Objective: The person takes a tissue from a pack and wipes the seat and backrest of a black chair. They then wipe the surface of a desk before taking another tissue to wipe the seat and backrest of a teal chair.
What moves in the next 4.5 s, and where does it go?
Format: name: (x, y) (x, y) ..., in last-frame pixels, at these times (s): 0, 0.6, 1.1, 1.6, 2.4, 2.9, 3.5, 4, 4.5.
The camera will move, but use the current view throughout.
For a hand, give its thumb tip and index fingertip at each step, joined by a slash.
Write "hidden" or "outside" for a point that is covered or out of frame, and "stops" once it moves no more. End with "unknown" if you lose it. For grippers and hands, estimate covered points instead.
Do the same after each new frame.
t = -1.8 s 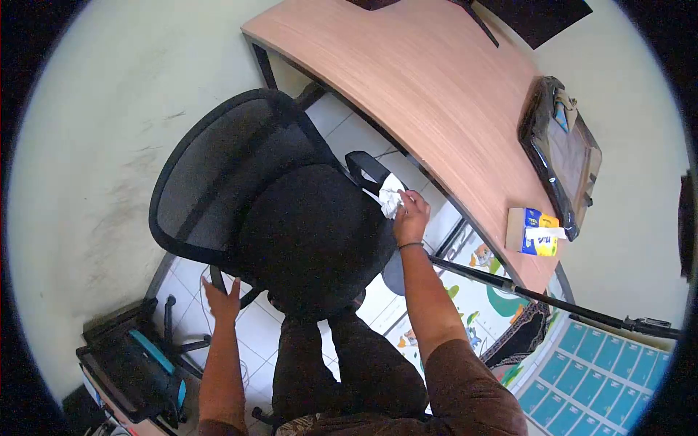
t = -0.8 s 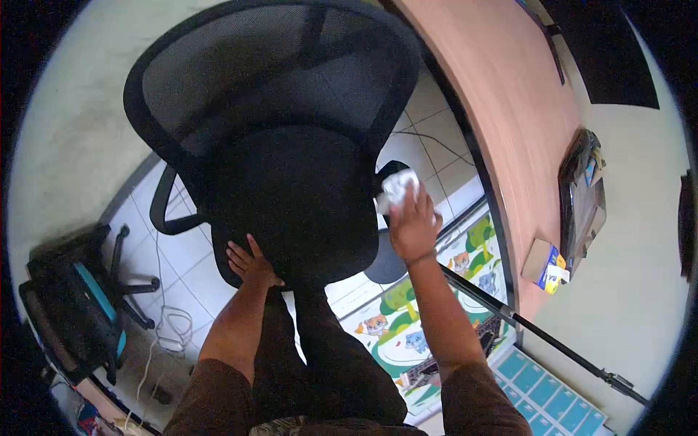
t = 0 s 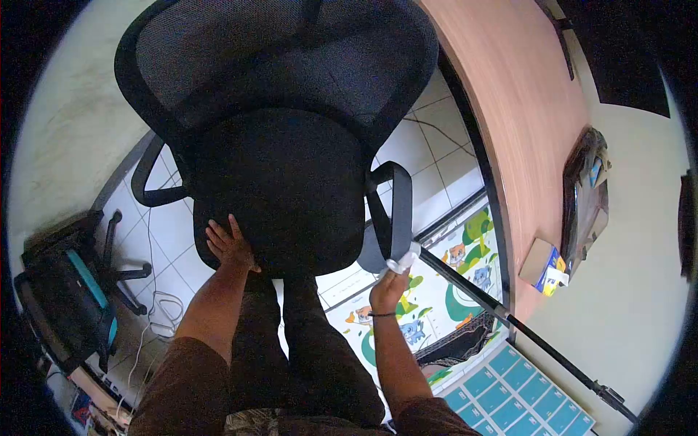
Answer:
crumpled white tissue: (405, 259) (382, 230) (358, 210) (364, 187) (424, 205) (376, 260) (382, 195) (408, 167) (412, 198)
right hand: (392, 265)/(403, 251) (398, 233)/(395, 229) (374, 200)/(376, 199) (378, 185)/(380, 179) (430, 210)/(430, 208) (396, 259)/(392, 253) (400, 180)/(385, 179) (413, 169)/(413, 156) (413, 194)/(412, 191)

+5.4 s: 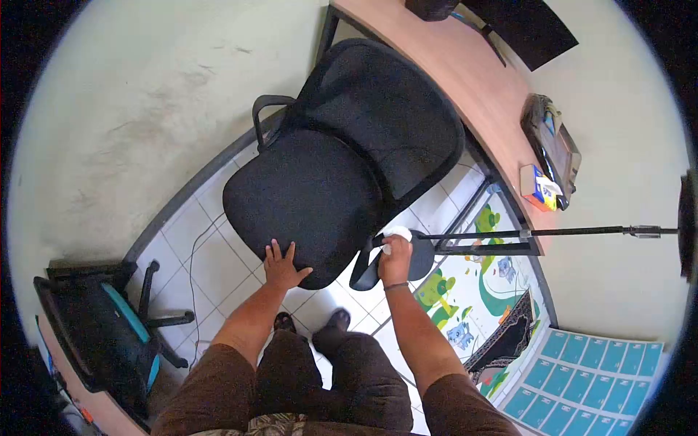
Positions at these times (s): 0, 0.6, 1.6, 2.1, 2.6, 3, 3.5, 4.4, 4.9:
black mesh office chair: (340, 166) (345, 175) (357, 226) (350, 228) (341, 220) (351, 295) (342, 273) (361, 283) (362, 284)
crumpled white tissue: (396, 235) (386, 240) (453, 243) (335, 263) (392, 259) (399, 224) (361, 229) (423, 207) (417, 189)
left hand: (308, 268)/(290, 237) (301, 254)/(291, 230) (309, 269)/(299, 255) (320, 266)/(307, 253) (282, 248)/(274, 238) (351, 281)/(347, 263) (289, 255)/(287, 242) (323, 270)/(317, 260) (333, 271)/(324, 260)
right hand: (388, 246)/(386, 239) (371, 245)/(371, 239) (460, 249)/(473, 243) (346, 260)/(348, 256) (408, 260)/(412, 254) (402, 228)/(405, 218) (368, 232)/(372, 227) (430, 206)/(437, 205) (417, 197)/(420, 193)

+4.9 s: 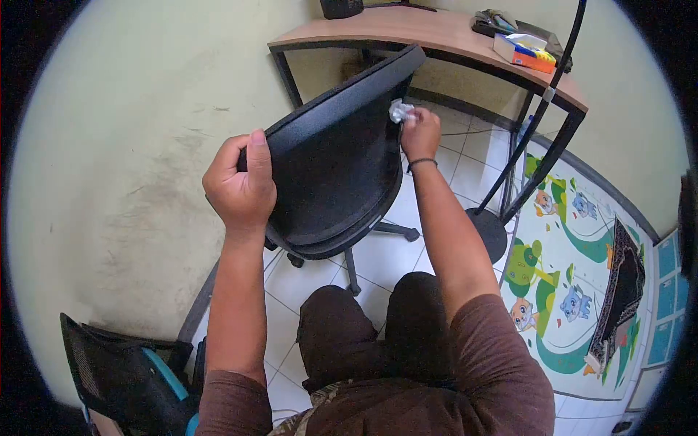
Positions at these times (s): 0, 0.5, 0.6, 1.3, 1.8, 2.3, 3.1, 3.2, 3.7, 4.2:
black mesh office chair: (333, 169) (328, 168) (330, 167) (296, 172) (293, 176) (279, 178) (295, 180) (303, 176) stops
crumpled white tissue: (400, 111) (398, 124) (391, 134) (390, 147) (392, 161) (363, 191) (324, 221) (303, 242) (295, 243) (394, 169)
left hand: (256, 130)/(258, 140) (251, 133)/(257, 144) (251, 133)/(257, 144) (239, 138)/(245, 152) (246, 138)/(246, 152) (255, 131)/(256, 144) (281, 125)/(273, 141) (278, 126)/(271, 141) (266, 128)/(265, 142) (268, 126)/(265, 139)
right hand: (406, 119)/(407, 115) (400, 127)/(404, 118) (395, 133)/(394, 127) (392, 154)/(392, 151) (394, 166)/(395, 166) (368, 190)/(369, 185) (329, 226)/(333, 221) (307, 236)/(309, 232) (295, 236)/(290, 231) (394, 171)/(395, 165)

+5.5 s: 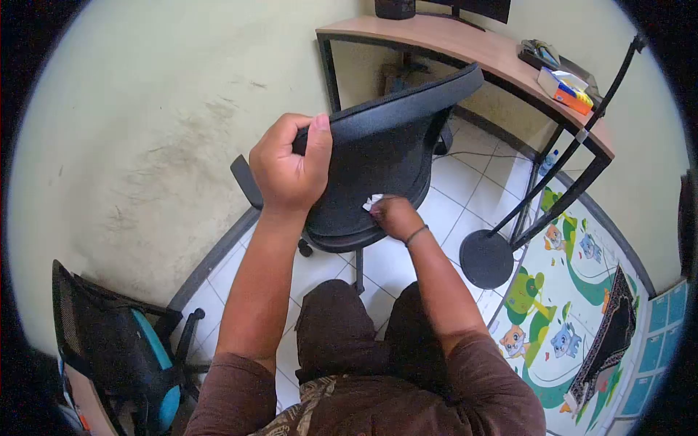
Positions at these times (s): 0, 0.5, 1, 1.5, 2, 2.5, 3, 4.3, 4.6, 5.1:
black mesh office chair: (365, 169) (372, 165) (378, 161) (386, 164) (385, 170) (393, 161) (391, 161) (399, 164) (393, 164) (378, 167)
crumpled white tissue: (373, 203) (401, 181) (447, 106) (438, 135) (420, 165) (436, 170) (383, 225) (373, 234) (412, 203) (426, 193)
left hand: (320, 113)/(314, 126) (312, 114)/(310, 128) (306, 115)/(302, 131) (252, 123)/(262, 140) (212, 126)/(234, 138) (245, 123)/(259, 142) (263, 118)/(265, 148) (342, 107)/(332, 133) (298, 117)/(297, 143) (257, 120)/(258, 146)
right hand: (375, 203)/(374, 199) (402, 181)/(404, 175) (438, 116)/(441, 104) (431, 146)/(435, 136) (408, 174)/(416, 163) (427, 183)/(435, 175) (389, 221)/(389, 217) (375, 232)/(376, 229) (415, 197)/(418, 193) (420, 198)/(423, 194)

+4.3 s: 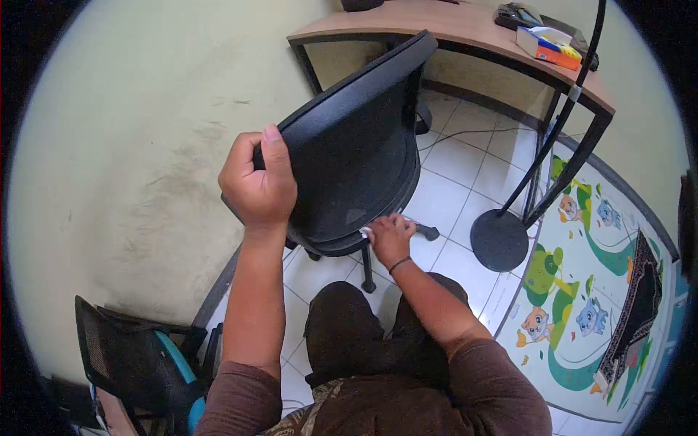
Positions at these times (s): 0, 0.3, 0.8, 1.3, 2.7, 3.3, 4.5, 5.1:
black mesh office chair: (344, 163) (344, 164) (335, 169) (333, 173) (333, 173) (314, 188) (331, 173) (322, 189)
crumpled white tissue: (366, 232) (404, 194) (417, 182) (381, 229) (316, 194) (336, 260) (312, 111) (428, 142)
left hand: (267, 123)/(271, 148) (236, 141)/(244, 164) (208, 150)/(217, 172) (239, 139)/(246, 159) (284, 126)/(291, 139) (307, 119)/(308, 127) (233, 149)/(247, 165) (220, 136)/(213, 126)
right hand: (368, 230)/(369, 226) (407, 188)/(410, 184) (411, 188)/(415, 183) (368, 243)/(372, 238) (293, 211)/(298, 206) (343, 261)/(347, 261) (329, 128)/(321, 100) (425, 152)/(427, 146)

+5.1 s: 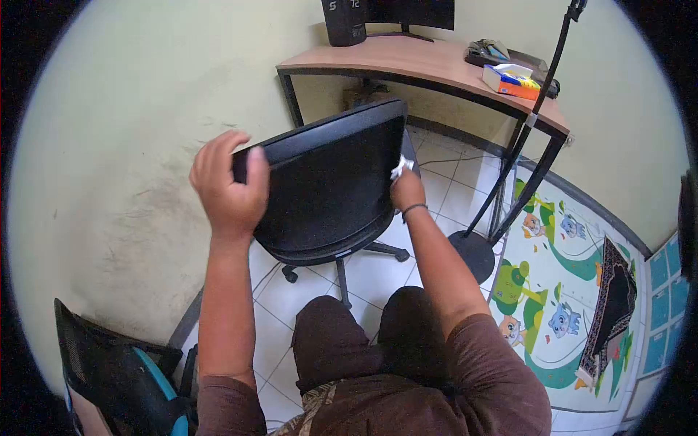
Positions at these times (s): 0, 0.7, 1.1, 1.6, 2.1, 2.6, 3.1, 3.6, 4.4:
black mesh office chair: (327, 194) (324, 201) (306, 200) (296, 204) (297, 208) (295, 204) (299, 204) (300, 204) (305, 206)
crumpled white tissue: (401, 168) (369, 258) (363, 231) (385, 189) (386, 248) (369, 254) (360, 258) (350, 212) (365, 268)
left hand: (249, 144)/(242, 135) (214, 144)/(213, 144) (273, 149)/(260, 160) (242, 153)/(230, 171) (228, 155)/(220, 170) (225, 152)/(218, 172) (221, 152)/(216, 171) (226, 152)/(221, 171) (233, 153)/(226, 169)
right hand: (398, 176)/(400, 171) (378, 251)/(378, 248) (376, 234)/(369, 229) (387, 194)/(382, 196) (381, 248)/(382, 250) (376, 257)/(369, 251) (361, 269)/(353, 262) (361, 245)/(358, 233) (355, 272)/(358, 264)

